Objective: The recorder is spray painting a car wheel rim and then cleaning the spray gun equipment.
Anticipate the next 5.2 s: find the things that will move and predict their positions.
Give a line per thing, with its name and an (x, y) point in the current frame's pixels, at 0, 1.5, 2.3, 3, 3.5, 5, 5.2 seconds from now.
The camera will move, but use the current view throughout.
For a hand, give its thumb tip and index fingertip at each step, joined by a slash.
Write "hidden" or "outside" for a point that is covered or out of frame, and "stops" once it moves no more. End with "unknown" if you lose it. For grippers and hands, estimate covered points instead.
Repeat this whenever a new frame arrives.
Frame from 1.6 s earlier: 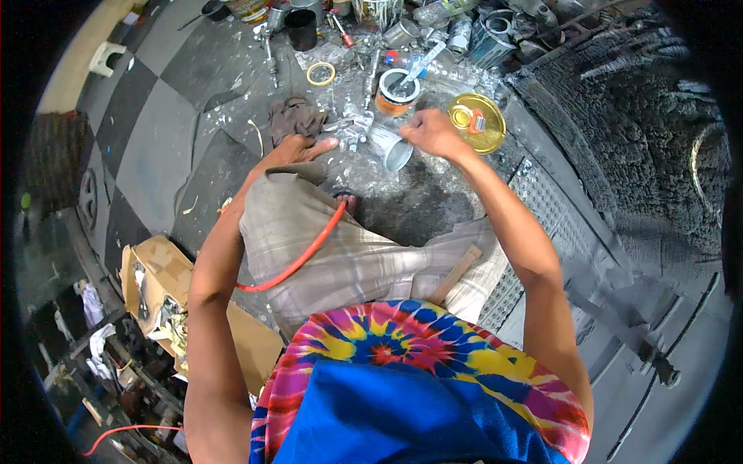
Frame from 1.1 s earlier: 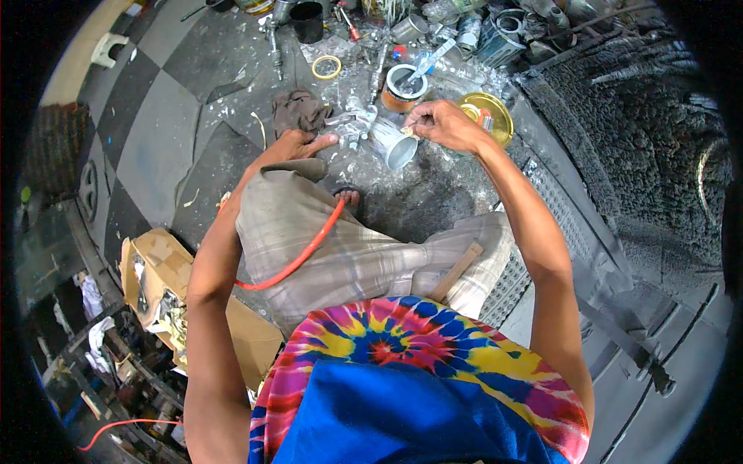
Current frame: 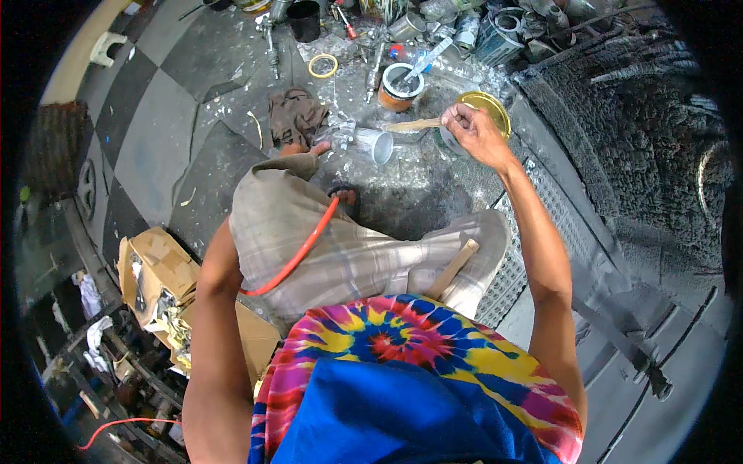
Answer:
metal spray gun with cup: (352, 138) (360, 169) (337, 89) (364, 65) (379, 64) (365, 67) (368, 67)
small wooden-handled brush: (412, 124) (417, 107) (418, 92) (414, 103) (415, 95) (413, 101) (411, 102)
red air hose: (302, 253) (299, 266) (315, 272) (316, 277) (311, 278) (318, 283) (315, 283)
left hand: (330, 147)/(305, 166) (333, 158)/(310, 175) (312, 114)/(305, 140) (350, 85)/(324, 97) (362, 87)/(335, 87) (351, 92)/(327, 103) (353, 94)/(328, 102)
right hand: (444, 121)/(444, 124) (424, 104)/(430, 101) (421, 97)/(416, 102) (418, 124)/(416, 127) (410, 138)/(411, 142) (407, 127)/(414, 119) (404, 122)/(409, 121)

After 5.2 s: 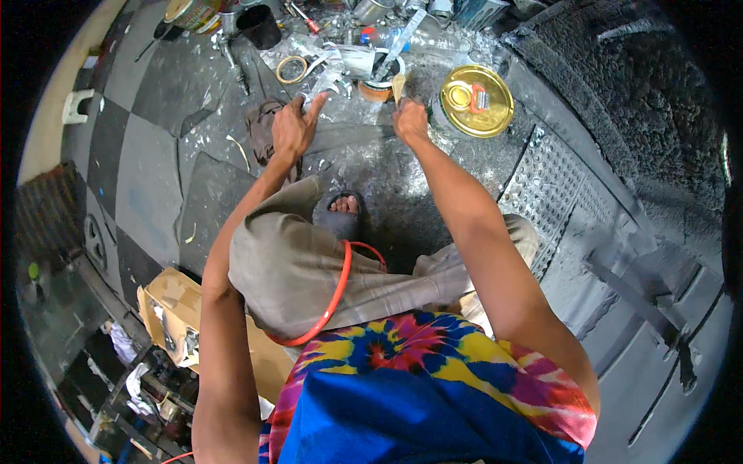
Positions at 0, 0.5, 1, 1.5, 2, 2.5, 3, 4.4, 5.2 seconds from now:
metal spray gun with cup: (338, 63) (338, 65) (323, 71) (358, 143) (349, 169) (340, 178) (326, 174) (327, 108) (331, 59)
green and white can with gold lid: (475, 102) (475, 102) (475, 102) (455, 116) (421, 143) (415, 145) (411, 141) (469, 113) (471, 113)
red air hose: (330, 309) (329, 308) (322, 305) (334, 315) (343, 322) (350, 324) (359, 326) (351, 305) (358, 310)
left hand: (327, 97)/(303, 111) (325, 97)/(302, 113) (305, 104)/(303, 132) (340, 167)/(326, 189) (337, 191)/(323, 213) (331, 196)/(317, 218) (322, 191)/(310, 211) (313, 162)/(307, 172) (323, 90)/(300, 105)
right hand: (394, 111)/(400, 108) (376, 100)/(384, 102) (460, 89)/(467, 82) (474, 89)/(477, 81) (425, 124)/(423, 112) (388, 147)/(385, 135) (376, 146)/(373, 134) (502, 96)/(498, 90) (505, 100)/(504, 92)

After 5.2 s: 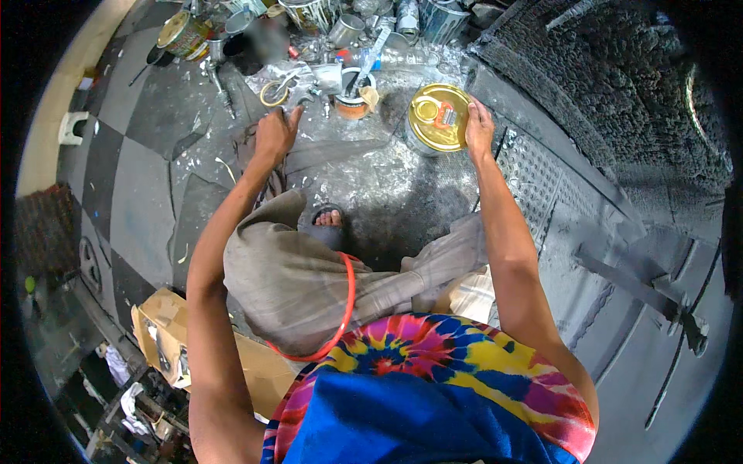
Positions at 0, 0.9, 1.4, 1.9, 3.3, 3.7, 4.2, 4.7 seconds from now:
metal spray gun with cup: (309, 80) (313, 152) (318, 180) (317, 189) (367, 30) (550, 78) (662, 124) (589, 175)
green and white can with gold lid: (440, 119) (403, 132) (389, 143) (386, 143) (443, 117) stops
red air hose: (346, 318) (350, 322) (356, 327) (357, 332) (332, 319) (342, 325) (446, 233) (466, 251)
left hand: (302, 109)/(282, 125) (301, 184)/(288, 199) (306, 211)/(294, 229) (316, 211)/(302, 229) (339, 88)/(328, 101) (504, 97)/(478, 104) (640, 162)/(630, 175) (583, 151)/(540, 143)
right hand: (472, 105)/(471, 98) (428, 106)/(425, 98) (372, 140)/(369, 129) (353, 158)/(348, 146) (476, 92)/(476, 86) (511, 60)/(506, 70) (642, 122)/(629, 114) (577, 191)/(568, 185)

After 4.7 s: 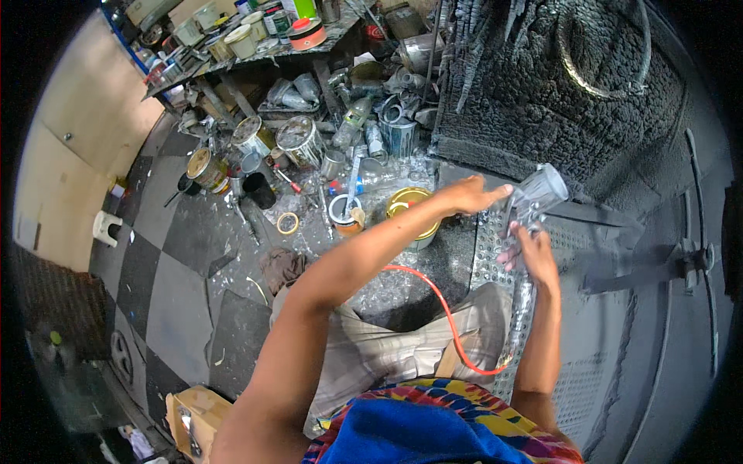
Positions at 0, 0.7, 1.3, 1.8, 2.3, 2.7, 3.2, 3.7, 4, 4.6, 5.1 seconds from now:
metal spray gun with cup: (525, 206) (525, 215) (523, 216) (520, 214) (425, 151) (213, 217) (219, 278) (268, 240) (289, 221) (312, 198) (301, 195)
brown rag: (282, 268) (282, 268) (282, 268) (282, 268) (282, 268) (282, 268) (287, 277) (346, 305) (396, 316) (421, 335) (405, 242)
red air hose: (446, 307) (448, 319) (448, 321) (448, 321) (414, 299) (268, 324) (251, 338) (225, 325) (211, 318) (186, 304) (308, 295)
left hand: (509, 191)/(483, 204) (532, 208)/(488, 216) (528, 207)/(494, 214) (524, 205)/(488, 212) (443, 155)/(446, 168) (217, 201)/(225, 208) (219, 287)/(223, 279) (264, 251)/(270, 261) (300, 224)/(278, 228) (327, 217)/(301, 199) (302, 199)/(296, 210)
right hand: (517, 224)/(513, 224) (519, 227)/(511, 243) (514, 229)/(510, 248) (511, 225)/(505, 240) (420, 174)/(425, 167) (277, 218)/(272, 212) (285, 295)/(289, 294) (366, 310)/(374, 302) (383, 316)/(380, 309) (418, 341)/(428, 331) (411, 231)/(411, 224)

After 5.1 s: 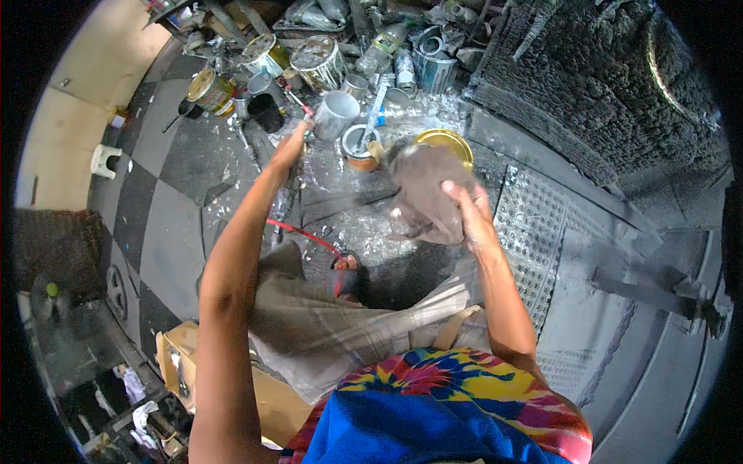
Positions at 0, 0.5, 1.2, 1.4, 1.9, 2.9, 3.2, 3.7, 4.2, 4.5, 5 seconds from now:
metal spray gun with cup: (312, 122) (311, 133) (296, 117) (283, 124) (312, 163) (524, 222) (432, 115) (396, 144) (404, 166) (393, 165) (384, 144)
green and white can with gold lid: (446, 148) (446, 148) (446, 148) (446, 148) (435, 162) (457, 152) (448, 168) (501, 101) (482, 117) (462, 103) (432, 55)
brown rag: (430, 195) (346, 78) (366, 116) (354, 172) (349, 259) stops
red air hose: (308, 235) (303, 273) (301, 291) (284, 275) (264, 259) (391, 257) (354, 257) (351, 258) (342, 268) (334, 271) (339, 264)
left hand: (312, 126)/(304, 138) (298, 106)/(324, 151) (277, 107)/(324, 144) (269, 115)/(294, 147) (294, 177)/(298, 154) (496, 218)/(496, 213) (419, 122)/(415, 134) (401, 140)/(389, 161) (404, 159)/(399, 169) (398, 157)/(393, 170) (377, 138)/(383, 149)
right hand: (440, 186)/(439, 175) (335, 51)/(365, 26) (369, 123)/(389, 100) (355, 162)/(371, 138) (434, 146)/(446, 138) (522, 228)/(506, 204) (439, 171)/(452, 158) (488, 108)/(506, 92) (464, 120)/(483, 105) (447, 110)/(454, 91) (418, 85)/(427, 75)

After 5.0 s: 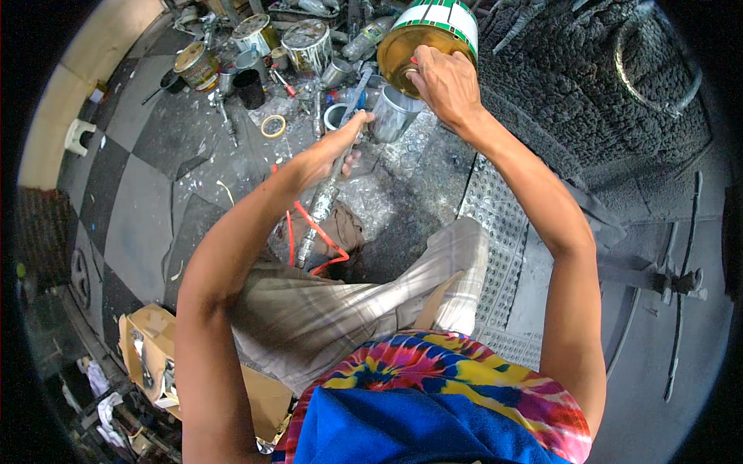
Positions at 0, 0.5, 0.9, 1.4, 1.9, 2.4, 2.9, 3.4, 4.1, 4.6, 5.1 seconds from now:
metal spray gun with cup: (371, 122) (371, 126) (335, 118) (339, 161) (384, 75) (508, 146) (502, 184) (495, 196) (497, 199) (506, 202) (534, 223)
green and white can with gold lid: (428, 46) (431, 60) (417, 104) (401, 124) stops
red air hose: (322, 234) (324, 232) (302, 242) (279, 245) (376, 230) (384, 240) (413, 240) (421, 249) (421, 252) (421, 258) (406, 243)
left hand: (368, 115)/(369, 127) (366, 118)/(366, 130) (324, 129)/(328, 132) (317, 163)/(320, 181) (401, 94)/(383, 91) (505, 157)/(463, 116) (517, 192)/(483, 164) (511, 200)/(480, 172) (514, 203)/(483, 177) (522, 204)/(499, 167) (479, 219)/(473, 216)
right hand: (413, 71)/(423, 63) (414, 76)/(425, 64) (409, 95)/(426, 94) (398, 120)/(405, 114) (387, 137)/(408, 114) (488, 155)/(477, 159) (488, 185)/(479, 188) (484, 194)/(474, 200) (487, 197)/(477, 200) (494, 201)/(482, 204) (521, 213)/(505, 210)

